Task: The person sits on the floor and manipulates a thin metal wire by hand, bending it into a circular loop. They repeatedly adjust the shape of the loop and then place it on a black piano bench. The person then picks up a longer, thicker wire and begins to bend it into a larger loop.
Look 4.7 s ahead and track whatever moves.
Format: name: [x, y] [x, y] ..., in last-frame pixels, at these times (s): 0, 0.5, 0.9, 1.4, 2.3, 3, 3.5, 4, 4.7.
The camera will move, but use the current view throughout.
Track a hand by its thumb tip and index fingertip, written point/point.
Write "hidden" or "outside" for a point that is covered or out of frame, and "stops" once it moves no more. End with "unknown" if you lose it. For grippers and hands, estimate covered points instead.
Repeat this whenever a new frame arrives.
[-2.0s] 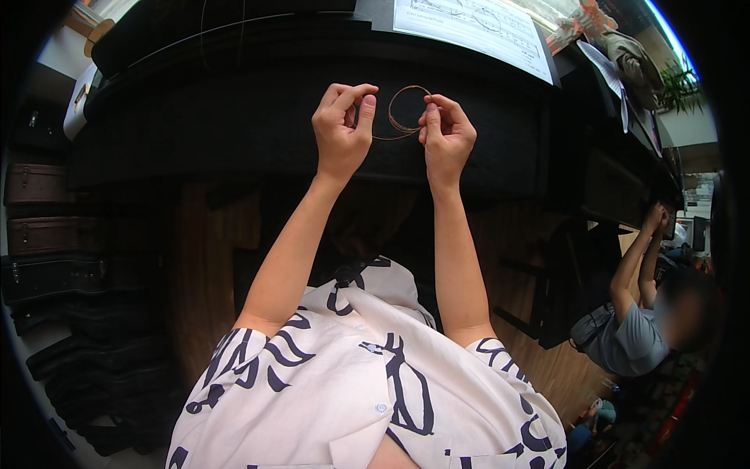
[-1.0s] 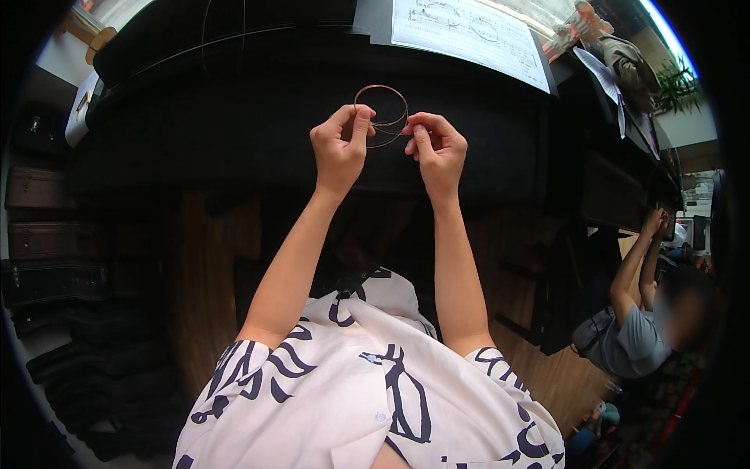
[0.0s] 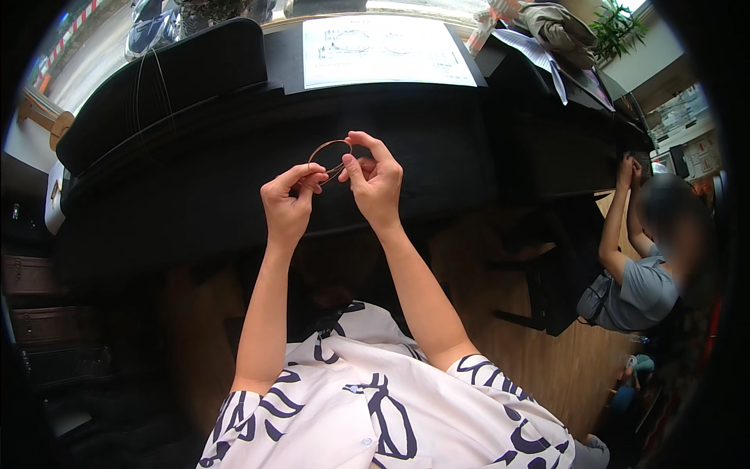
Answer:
copper-colored wire string: [332, 158] [337, 158] [340, 161] [331, 170] [330, 164] [327, 164] [331, 169] [325, 182] [320, 182]
left hand: [318, 172]/[322, 165] [315, 166]/[318, 161] [300, 158]/[302, 157] [283, 160]/[288, 158] [322, 174]/[343, 196] [295, 162]/[341, 200] [304, 165]/[313, 149] [297, 175]/[318, 182] [275, 203]/[287, 204]
right hand: [347, 154]/[349, 138] [359, 150]/[351, 163] [360, 150]/[354, 168] [346, 153]/[351, 172] [348, 153]/[357, 172] [344, 158]/[351, 170] [343, 157]/[349, 171] [338, 161]/[337, 167] [342, 158]/[340, 167]

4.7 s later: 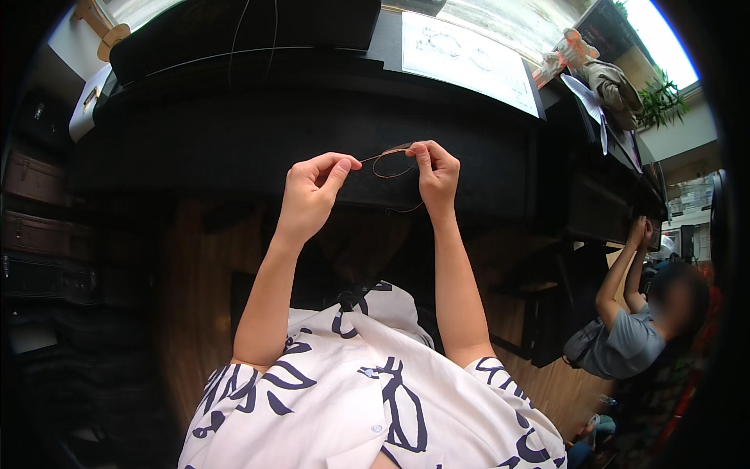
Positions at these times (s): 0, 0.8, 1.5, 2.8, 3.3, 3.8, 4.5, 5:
copper-colored wire string: [393, 157] [403, 235] [335, 241] [353, 286] [347, 296] [358, 298] [357, 230] [384, 248]
left hand: [349, 162]/[357, 167] [353, 261]/[360, 270] [379, 266]/[378, 262] [356, 244]/[352, 241] [346, 237]/[342, 229] [328, 227]/[325, 224] [290, 258]/[291, 248] [371, 246]/[369, 252]
right hand: [416, 142]/[409, 150] [426, 251]/[419, 276] [398, 260]/[414, 286] [382, 271]/[374, 268] [375, 288]/[375, 283] [397, 271]/[400, 274] [412, 242]/[414, 250] [391, 253]/[396, 257]

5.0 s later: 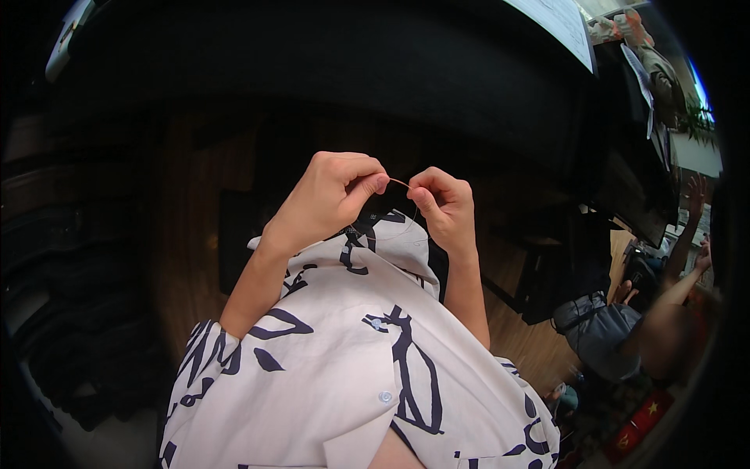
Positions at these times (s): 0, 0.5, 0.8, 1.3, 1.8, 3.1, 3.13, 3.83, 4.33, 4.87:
copper-colored wire string: [398, 182] [407, 163] [393, 161] [377, 142] [382, 168] outside outside outside hidden hidden
left hand: [383, 178]/[380, 185] [380, 168]/[381, 173] [365, 157]/[365, 152] [347, 146]/[347, 141] [353, 163]/[356, 165] [160, 11]/[167, 11] [162, 11]/[169, 11] [186, 9]/[187, 3] [185, 13]/[188, 9] [171, 29]/[174, 20]
right hand: [406, 189]/[411, 194] [435, 180]/[424, 181] [412, 190]/[400, 195] [408, 183]/[394, 178] [415, 193]/[401, 200] unknown

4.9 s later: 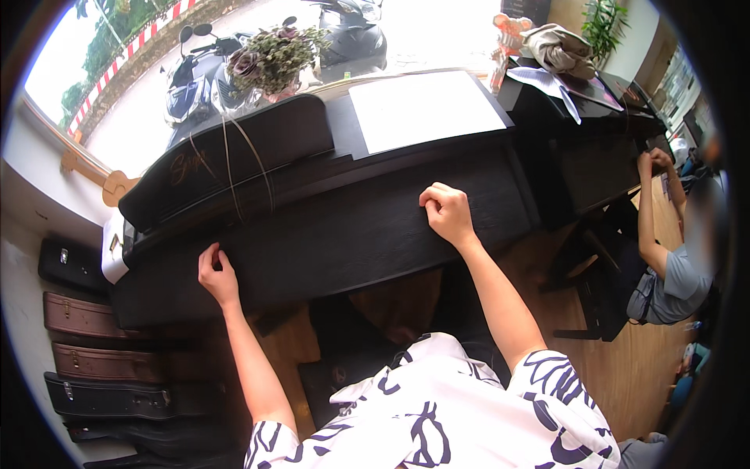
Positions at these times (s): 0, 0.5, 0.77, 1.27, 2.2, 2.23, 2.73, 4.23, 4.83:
thin silver wire coil: hidden hidden hidden [433, 155] [410, 154] [406, 145] [383, 107] [388, 109] [392, 108]
left hand: [217, 252]/[217, 245] [416, 164]/[418, 151] [441, 137]/[435, 116] [423, 161]/[424, 156] [392, 147]/[393, 143] [386, 138]/[387, 132] [373, 102]/[378, 93] [376, 104]/[382, 103] [381, 106]/[385, 102]
right hand: [431, 198]/[425, 202] [426, 199]/[422, 202] [422, 197]/[418, 201] [435, 182]/[437, 167] [425, 143]/[421, 145] [420, 134]/[416, 136] [392, 104]/[381, 102] [396, 102]/[397, 106] [401, 101]/[404, 104]

